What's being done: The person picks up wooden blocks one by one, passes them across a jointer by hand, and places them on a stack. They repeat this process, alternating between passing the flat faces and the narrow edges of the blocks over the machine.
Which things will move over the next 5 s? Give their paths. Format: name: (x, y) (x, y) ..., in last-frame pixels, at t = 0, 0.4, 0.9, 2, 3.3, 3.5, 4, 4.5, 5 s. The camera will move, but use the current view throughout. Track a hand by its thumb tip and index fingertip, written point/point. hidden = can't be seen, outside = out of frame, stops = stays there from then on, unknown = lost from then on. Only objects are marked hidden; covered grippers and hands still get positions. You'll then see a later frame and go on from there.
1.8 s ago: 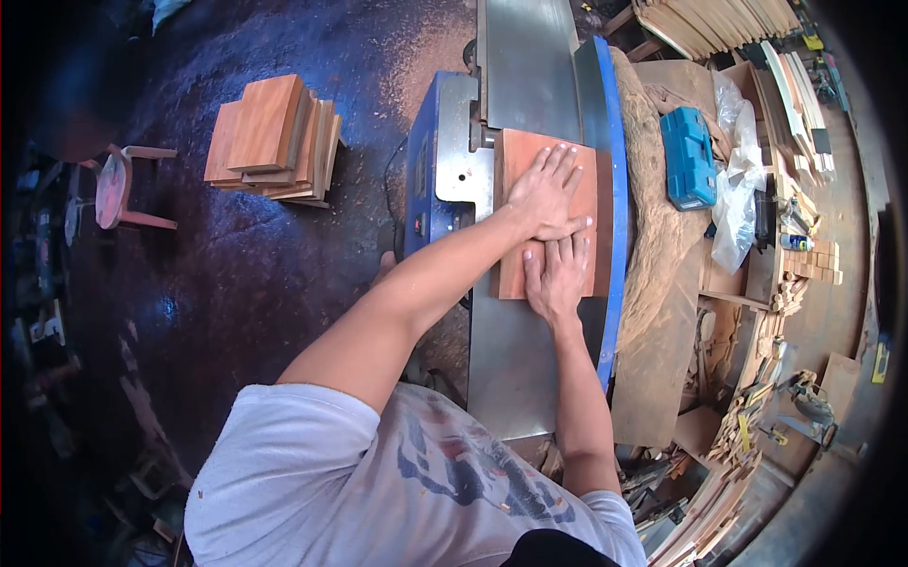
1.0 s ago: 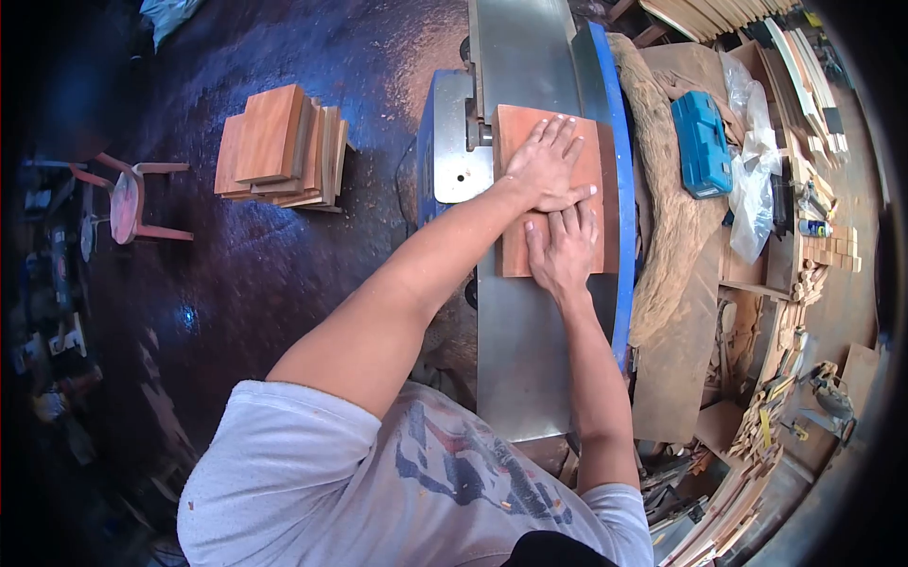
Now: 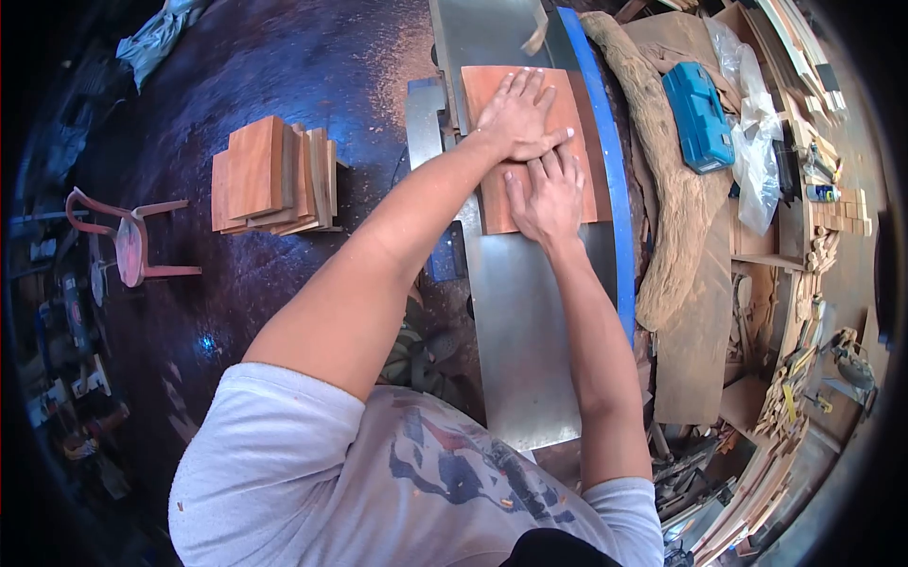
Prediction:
thick reddish wooden block: (529, 147) (525, 126) (519, 95) (467, 4) (598, 384) (598, 367) (603, 274) (598, 213) (594, 167)
left hand: (567, 131)/(548, 83) (562, 107)/(544, 63) (554, 77)/(537, 40) (455, 6)/(415, 4) (605, 446)/(591, 378) (618, 426)/(581, 363) (628, 329)/(585, 271) (626, 247)/(597, 217) (624, 178)/(605, 162)
right hand: (512, 175)/(531, 152) (508, 147)/(525, 124) (501, 116)/(519, 91) (462, 25)/(471, 7) (597, 433)/(638, 408) (600, 418)/(647, 391) (610, 327)/(644, 278) (615, 258)/(640, 199) (613, 194)/(632, 141)

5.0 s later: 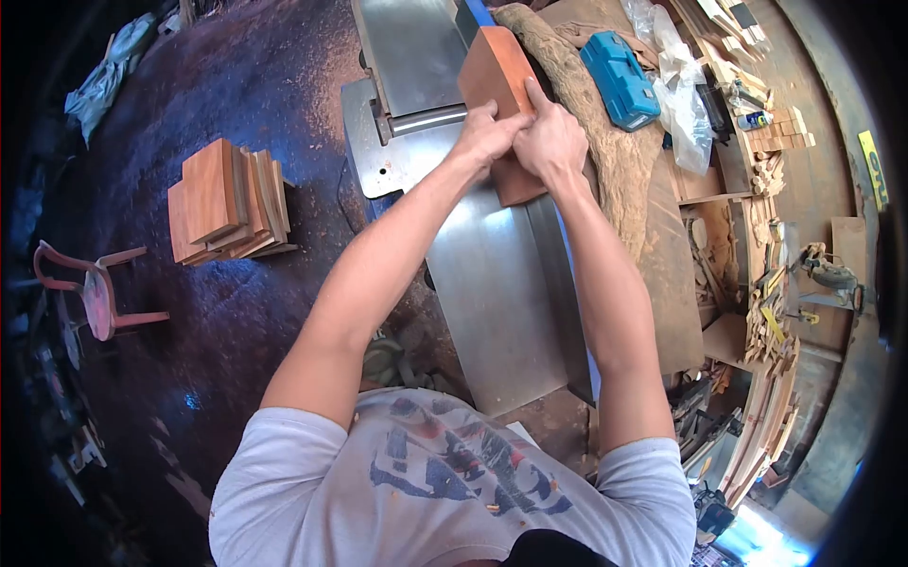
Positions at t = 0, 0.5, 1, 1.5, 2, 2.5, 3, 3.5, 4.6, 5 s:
thick reddish wooden block: (504, 111) (491, 77) (479, 56) (470, 33) (461, 20) (559, 291) (557, 287) (556, 251) (517, 143) (510, 126)
left hand: (530, 111)/(515, 108) (505, 71)/(495, 81) (490, 42)/(485, 52) (480, 16)/(476, 27) outside/(463, 9) (503, 367)/(507, 285) (594, 338)/(546, 284) (587, 292)/(532, 246) (555, 168)/(501, 134) (548, 148)/(493, 116)
right hand: (525, 127)/(532, 82) (506, 83)/(509, 42) (490, 52)/(494, 17) (474, 24)/(483, 5) (474, 14)/outside (604, 323)/(580, 295) (568, 326)/(600, 281) (570, 321)/(611, 265) (538, 195)/(556, 137) (534, 180)/(550, 122)

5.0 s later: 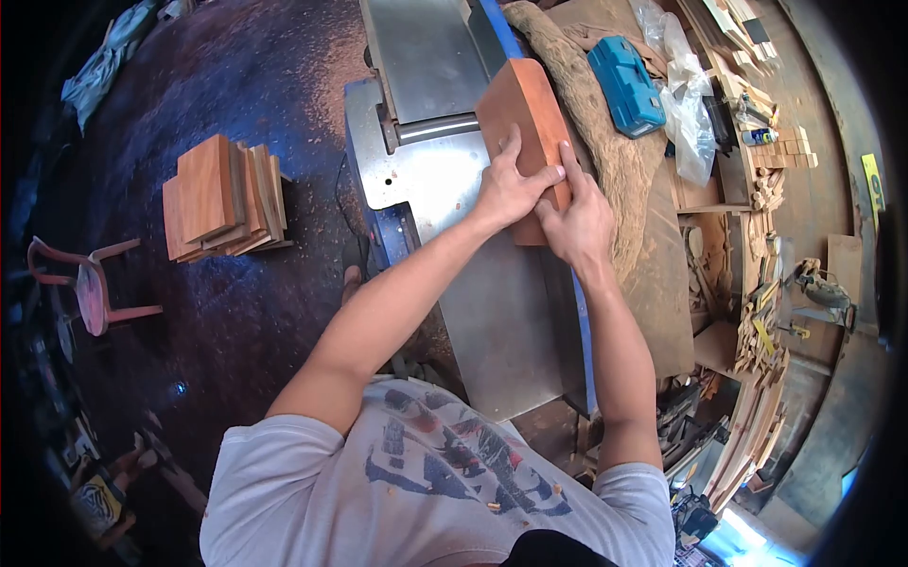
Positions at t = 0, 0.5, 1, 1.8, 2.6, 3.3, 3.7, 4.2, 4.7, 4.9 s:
thick reddish wooden block: (525, 146) (515, 118) (508, 101) (494, 63) (486, 39) (472, 19) (401, 267) (389, 382) (460, 362) (469, 352)
left hand: (562, 173)/(506, 132) (549, 135)/(493, 98) (543, 111)/(492, 81) (519, 62)/(487, 42) (507, 30)/(469, 17) (404, 23)/(390, 5) (320, 413)/(349, 337) (356, 514)/(364, 456) (466, 489)/(450, 410) (475, 484)/(453, 400)
right hand: (546, 205)/(567, 145) (536, 164)/(554, 109) (530, 137)/(544, 87) (510, 87)/(526, 41) (498, 54)/(512, 15) (488, 25)/outside (529, 319)/(485, 259) (496, 393)/(450, 346) (532, 401)/(493, 366) (534, 392)/(498, 361)

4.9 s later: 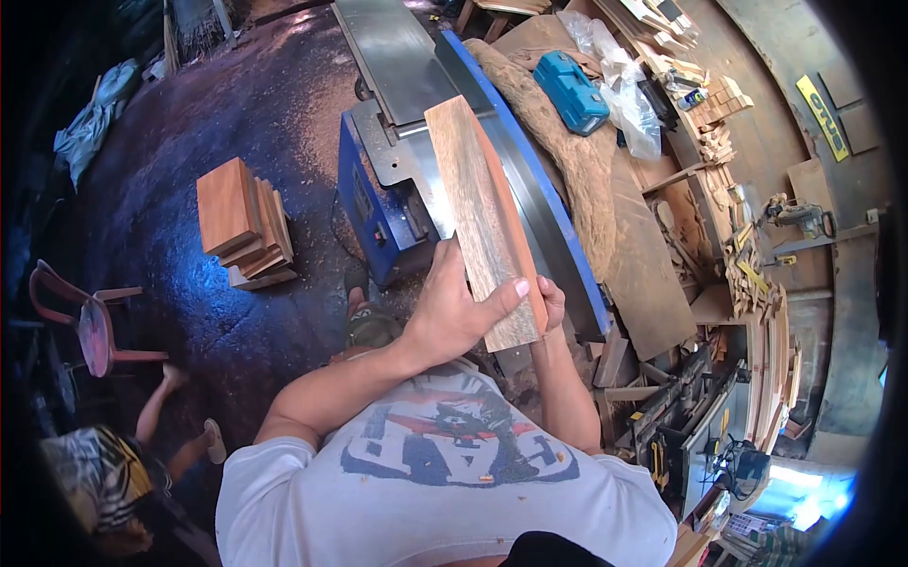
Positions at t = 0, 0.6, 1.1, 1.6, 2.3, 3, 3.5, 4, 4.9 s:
thick reddish wooden block: (485, 224) (535, 212) (529, 183) (502, 131) (499, 119) (482, 96) (469, 77) (460, 65) (436, 47)
left hand: (519, 286)/(482, 236) (507, 274)/(478, 246) (568, 218)/(516, 201) (536, 152)/(490, 143) (523, 131)/(503, 124) (503, 103)/(482, 101) (485, 75)/(474, 78) (472, 59)/(465, 65) (394, 92)/(380, 76)
right hand: (546, 280)/(509, 263) (559, 261)/(575, 210) (561, 225)/(563, 184) (530, 159)/(526, 126) (517, 147)/(515, 109) (500, 117)/(497, 82) (484, 90)/(481, 58) (472, 72)/(469, 45) (448, 54)/(449, 25)

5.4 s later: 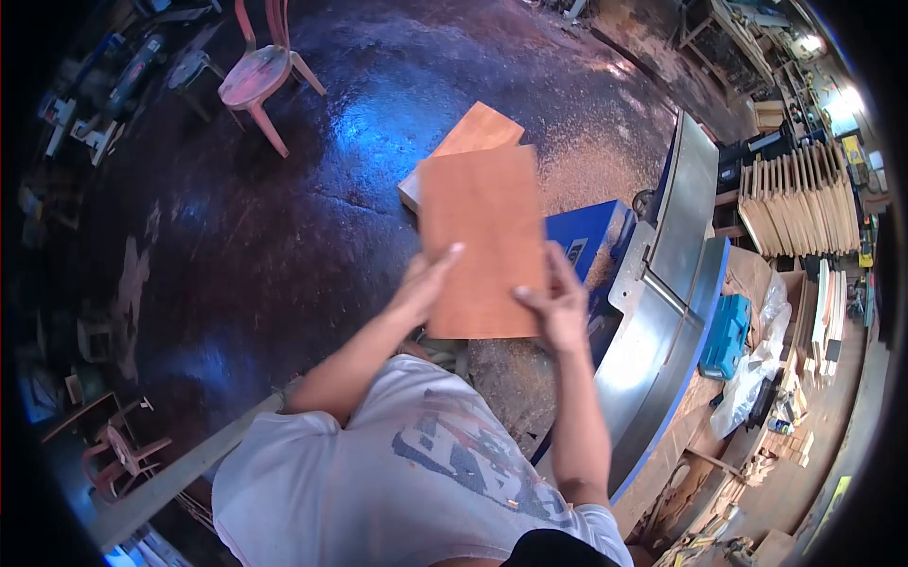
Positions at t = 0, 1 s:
thick reddish wooden block: (482, 241) (428, 170)
left hand: (461, 243)/(460, 243) (411, 171)/(406, 167)
right hand: (514, 289)/(542, 245) (437, 361)/(449, 369)

